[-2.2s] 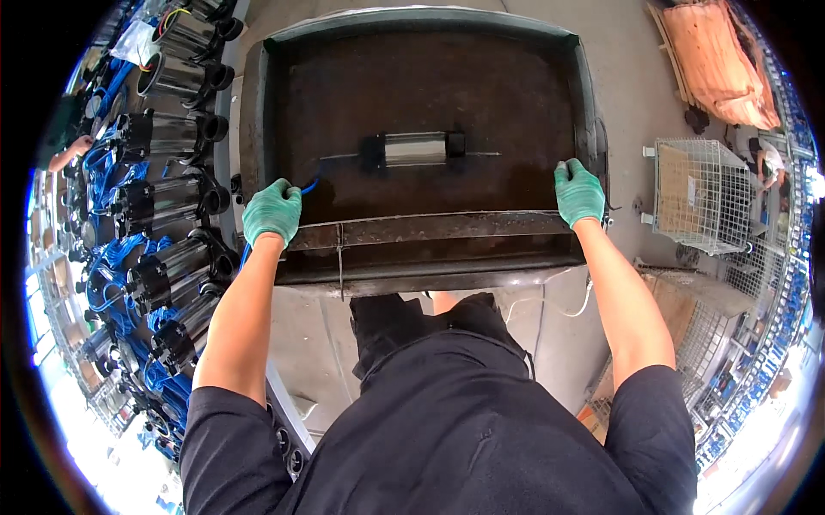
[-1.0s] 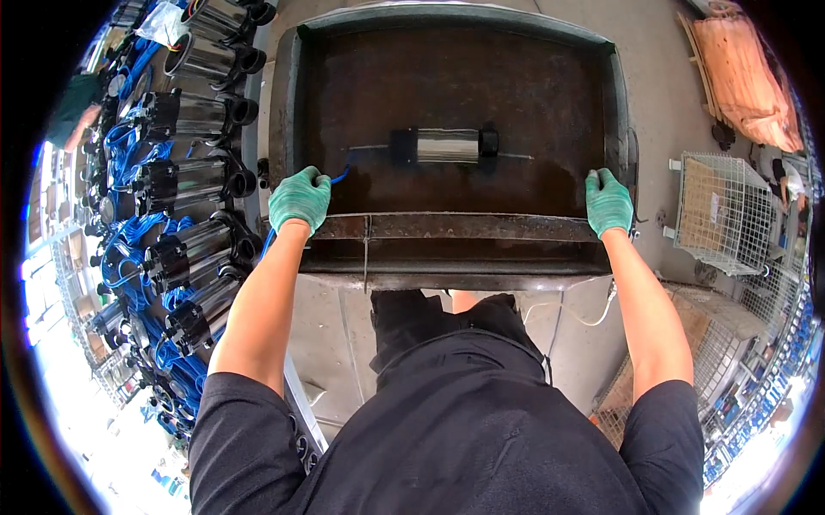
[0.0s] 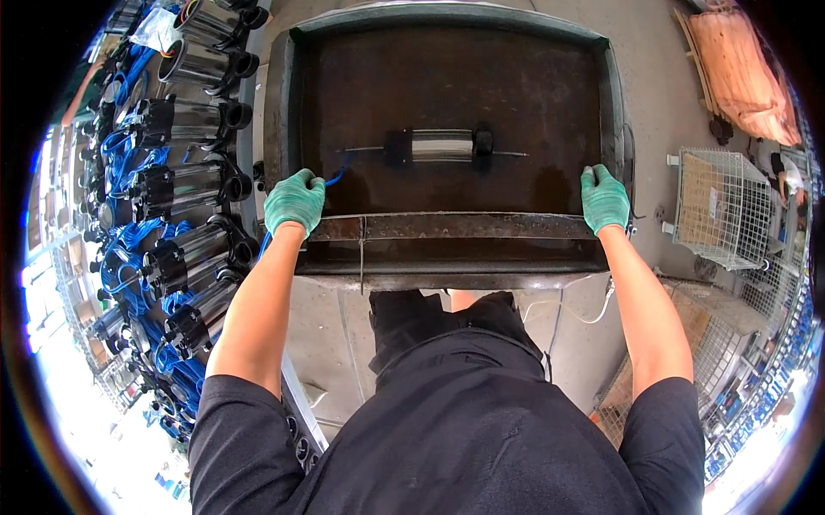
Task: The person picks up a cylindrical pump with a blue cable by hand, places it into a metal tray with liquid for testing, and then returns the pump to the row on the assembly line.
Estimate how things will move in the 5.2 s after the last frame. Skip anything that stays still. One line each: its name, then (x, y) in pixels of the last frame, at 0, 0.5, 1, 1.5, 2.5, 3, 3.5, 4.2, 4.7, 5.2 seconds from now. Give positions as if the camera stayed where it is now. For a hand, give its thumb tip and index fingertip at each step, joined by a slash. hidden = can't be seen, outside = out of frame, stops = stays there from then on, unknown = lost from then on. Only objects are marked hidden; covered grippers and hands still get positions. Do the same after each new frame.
steel cylindrical pump with blue cable: (440, 145) (440, 145) (440, 145) (459, 142) (426, 160) (429, 163) (429, 164) (397, 238) (395, 271) (416, 256)
metal rod fitting with handle: (363, 149) (363, 149) (363, 149) hidden hidden hidden hidden (258, 251) (300, 288) (324, 266)
short metal rod fitting: (511, 153) (511, 153) (511, 153) (512, 153) (479, 179) (479, 183) (485, 180) (477, 237) (492, 259) (513, 260)
left hand: (317, 180)/(311, 182) (317, 180)/(311, 182) (314, 180)/(309, 175) (465, 137)/(464, 138) (425, 161)/(413, 158) (428, 166)/(420, 161) (425, 157)/(410, 157) (426, 247)/(398, 253) (470, 287)/(457, 279) (326, 276)/(312, 243)
right hand: (588, 168)/(593, 173) (588, 168)/(593, 174) (585, 168)/(589, 173) (587, 166)/(587, 176) (585, 165)/(583, 173) (586, 166)/(582, 171) (585, 163)/(583, 170) (499, 243)/(485, 226) (505, 264)/(497, 250) (524, 248)/(527, 231)

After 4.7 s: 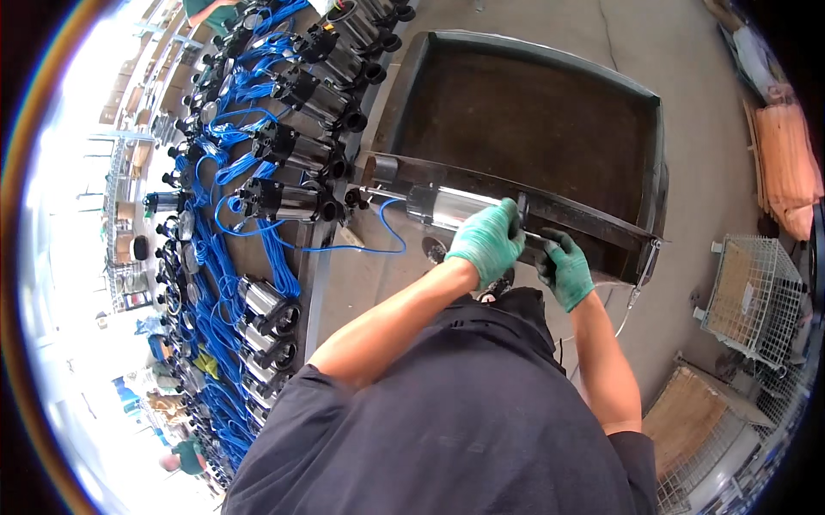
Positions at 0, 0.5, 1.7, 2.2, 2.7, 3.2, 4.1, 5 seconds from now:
steel cylindrical pump with blue cable: (462, 211) (479, 216) (487, 215) stops
metal rod fitting with handle: (384, 193) (404, 198) (412, 199) (408, 198) (410, 198) (405, 194) (379, 167) (379, 167)
short metal rod fitting: (538, 238) (555, 243) hidden hidden hidden hidden (560, 242) (554, 241)
left hand: (517, 233)/(509, 224) (403, 204)/(403, 174) (400, 182)/(405, 197) (402, 182)/(402, 200) (399, 182)/(403, 196) (395, 177)/(396, 185) (433, 224)/(432, 187) (436, 222)/(433, 191)
right hand: (548, 241)/(543, 231) (565, 226)/(570, 218) (530, 214)/(526, 204) (531, 214)/(527, 205) (529, 214)/(526, 205) (529, 213)/(526, 205) (562, 258)/(572, 249) (557, 246)/(556, 243)

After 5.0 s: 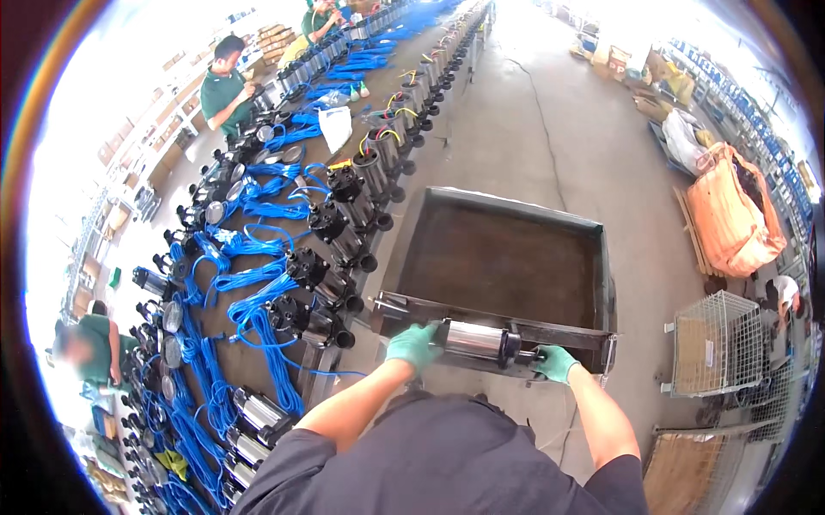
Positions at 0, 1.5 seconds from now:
short metal rod fitting: (530, 357) (550, 343)
left hand: (439, 350)/(434, 325) (389, 345)/(381, 341)
right hand: (534, 358)/(532, 357) (565, 348)/(564, 343)

